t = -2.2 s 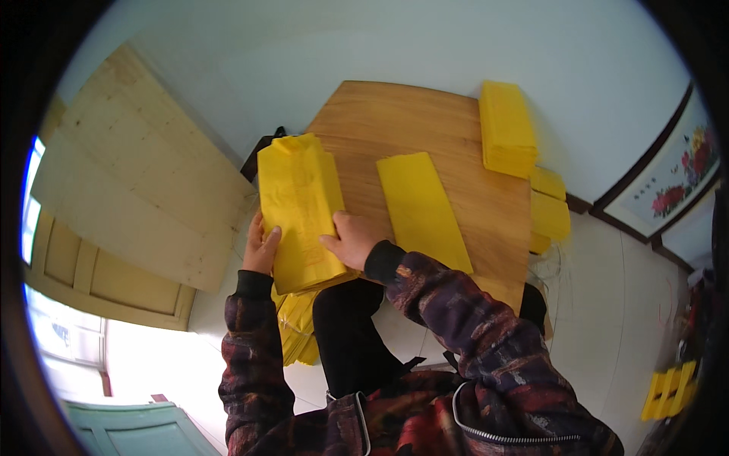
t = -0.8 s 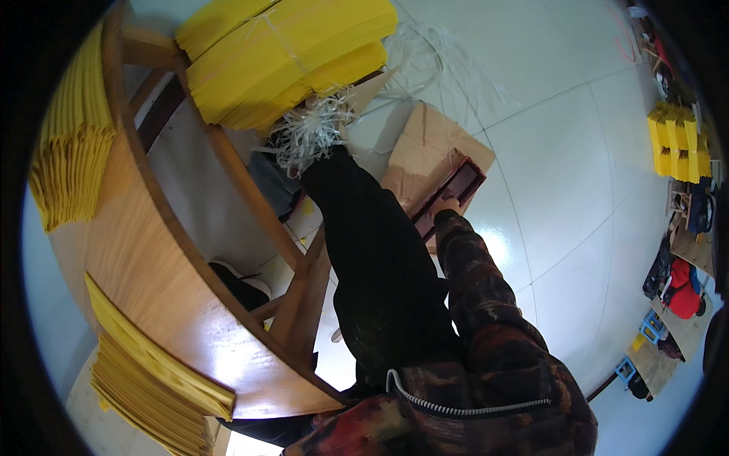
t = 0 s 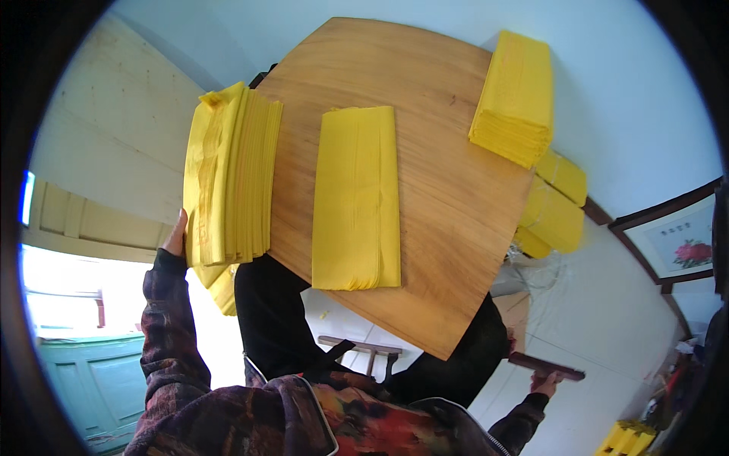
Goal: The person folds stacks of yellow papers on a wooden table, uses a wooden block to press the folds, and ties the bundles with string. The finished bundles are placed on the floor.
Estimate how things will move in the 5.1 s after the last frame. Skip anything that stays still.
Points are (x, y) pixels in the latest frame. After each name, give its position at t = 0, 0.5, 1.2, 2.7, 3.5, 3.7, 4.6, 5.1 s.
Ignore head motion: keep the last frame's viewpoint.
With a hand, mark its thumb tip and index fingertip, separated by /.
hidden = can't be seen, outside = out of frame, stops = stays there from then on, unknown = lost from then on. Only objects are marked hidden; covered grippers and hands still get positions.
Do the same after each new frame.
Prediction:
dark red wooden pressing block: (547, 367) (414, 204) (388, 193) (394, 188) (529, 367) (489, 355) hidden hidden
left hand: (182, 209)/(203, 206) (180, 218)/(212, 198) (183, 230)/(213, 203) (350, 314)/(355, 288) (349, 290)/(351, 268) (344, 288)/(341, 270) (327, 296)/(339, 283) (318, 267)/(320, 241)
right hand: (555, 372)/(550, 369) (427, 189)/(437, 198) (386, 180)/(407, 174) (390, 173)/(409, 170) (542, 371)/(531, 371) (494, 354)/(487, 358) (509, 344)/(512, 344) (419, 222)/(429, 216)

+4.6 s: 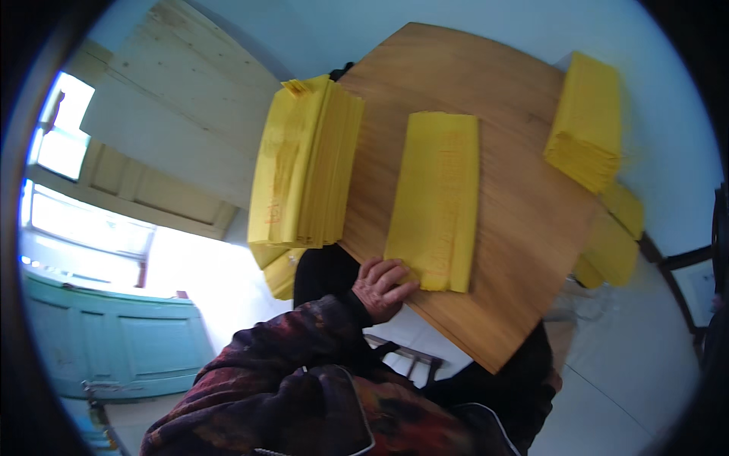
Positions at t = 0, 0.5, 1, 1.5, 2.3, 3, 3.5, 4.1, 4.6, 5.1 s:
thick stack of folded yellow papers: (303, 165) (303, 165) (303, 165) (303, 165) (303, 165) (303, 165) (303, 165) (313, 165) (356, 177) (437, 241)
single folded yellow paper packet: (435, 201) (454, 193) (470, 226) (463, 234) (299, 169) (335, 158) (343, 158) hidden hidden hidden
left hand: (398, 296)/(415, 285) (396, 266)/(403, 241) (402, 278)/(400, 266) (417, 277)/(427, 258) (238, 219)/(242, 194) (281, 194)/(287, 175) (286, 179)/(285, 165) (287, 153)/(307, 153) (325, 163)/(346, 165) (402, 211)/(418, 210)
right hand: (550, 372)/(553, 373) (499, 235)/(508, 231) (482, 262)/(495, 266) (479, 265)/(481, 266) (290, 174)/(298, 173) (334, 165)/(341, 166) (341, 163)/(352, 164) (328, 155)/(356, 152) (380, 183)/(390, 182) (481, 272)/(480, 254)

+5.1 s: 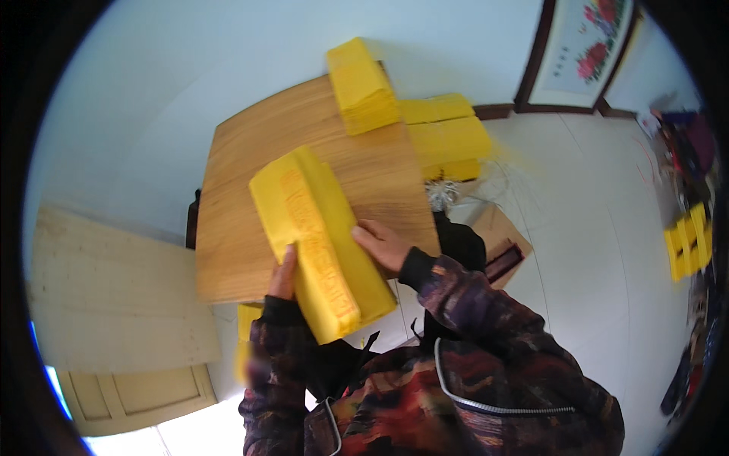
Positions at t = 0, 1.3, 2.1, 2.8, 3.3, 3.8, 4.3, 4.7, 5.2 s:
thick stack of folded yellow papers: (319, 242) (287, 262) (284, 282) (315, 253) (330, 231) (233, 226) (243, 177) (272, 170) (269, 177)
left hand: (287, 245)/(299, 239) (289, 246)/(271, 223) (320, 281)/(328, 282) (311, 246)/(339, 232) (308, 210)/(335, 199) (262, 233)/(269, 196) (249, 259)/(257, 217) (265, 232)/(264, 211) (264, 234)/(267, 213)
right hand: (354, 230)/(353, 226) (330, 233)/(330, 199) (327, 270)/(311, 240) (366, 240)/(354, 214) (364, 206)/(369, 184) (323, 202)/(318, 161) (335, 157)/(321, 147) (332, 167)/(326, 158) unknown

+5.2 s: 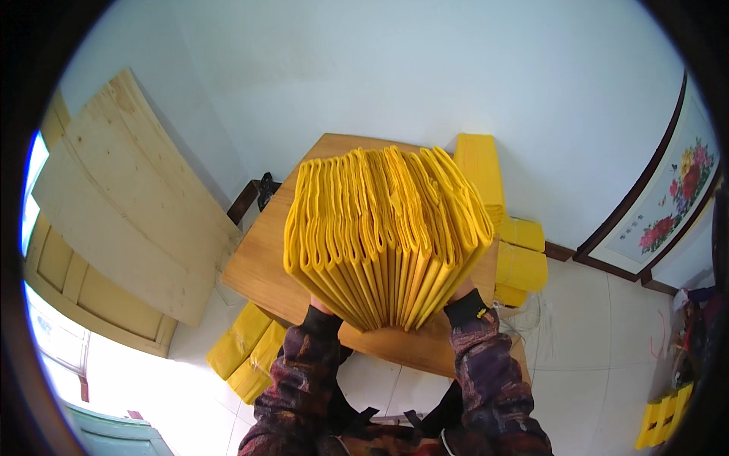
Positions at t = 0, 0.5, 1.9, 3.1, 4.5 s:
thick stack of folded yellow papers: (387, 234) (403, 247) (412, 242) (349, 268) (383, 291)
left hand: (335, 271)/(347, 253) (364, 289)/(363, 267) (369, 293)/(375, 278) (348, 288)/(369, 271) (327, 292)/(327, 283)

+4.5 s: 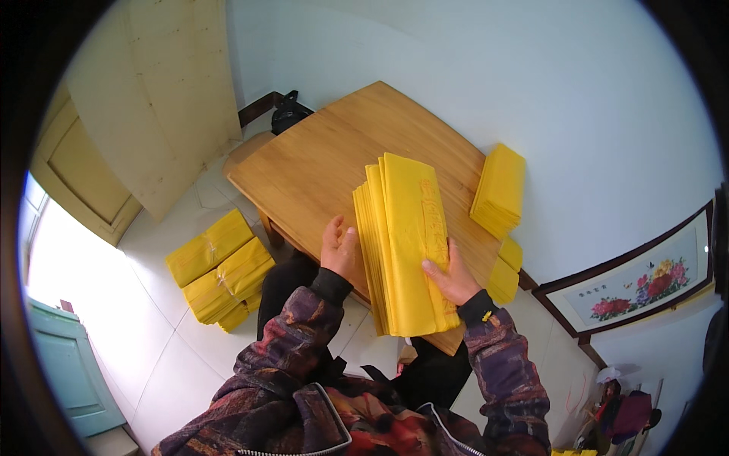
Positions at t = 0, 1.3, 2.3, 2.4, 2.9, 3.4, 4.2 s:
left hand: (351, 226)/(349, 218) (410, 243)/(394, 218) (401, 240)/(377, 217) (402, 238)/(379, 219) (417, 236)/(383, 211) (418, 236)/(383, 211) (395, 231)/(372, 213)
right hand: (426, 261)/(443, 238) (456, 225)/(451, 219) (455, 220)/(445, 213) (457, 219)/(446, 216) (462, 221)/(441, 225) (464, 223)/(445, 225) (452, 227)/(440, 220)

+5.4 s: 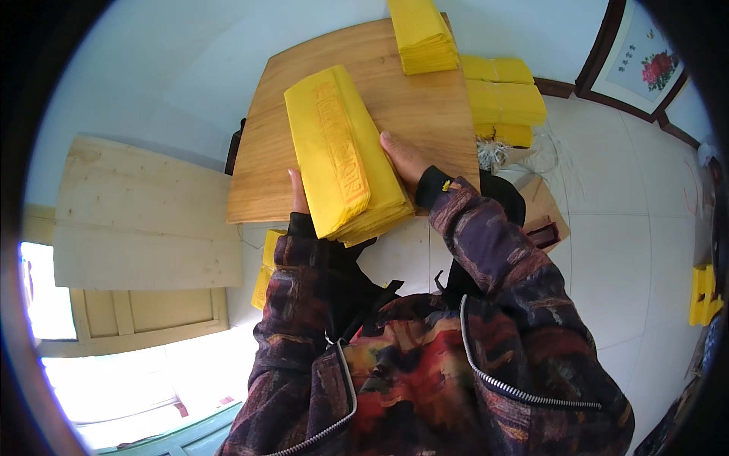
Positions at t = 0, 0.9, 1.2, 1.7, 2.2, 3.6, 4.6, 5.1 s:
thick stack of folded yellow papers: (344, 155) (355, 148) (359, 147) (362, 147) (371, 139) (360, 143) stops
left hand: (290, 168)/(327, 157) (347, 225)/(350, 216) (360, 225)/(361, 214) (360, 216)/(344, 208) (360, 207)/(361, 200) (343, 192)/(363, 186) (346, 192)/(363, 188) (344, 196)/(359, 194)
right hand: (385, 132)/(362, 142) (403, 141)/(383, 154) (413, 164)/(405, 165) (432, 160)/(429, 153) (445, 152)/(439, 146) (422, 156)/(414, 159) (418, 150)/(405, 156) (420, 155)/(405, 163)

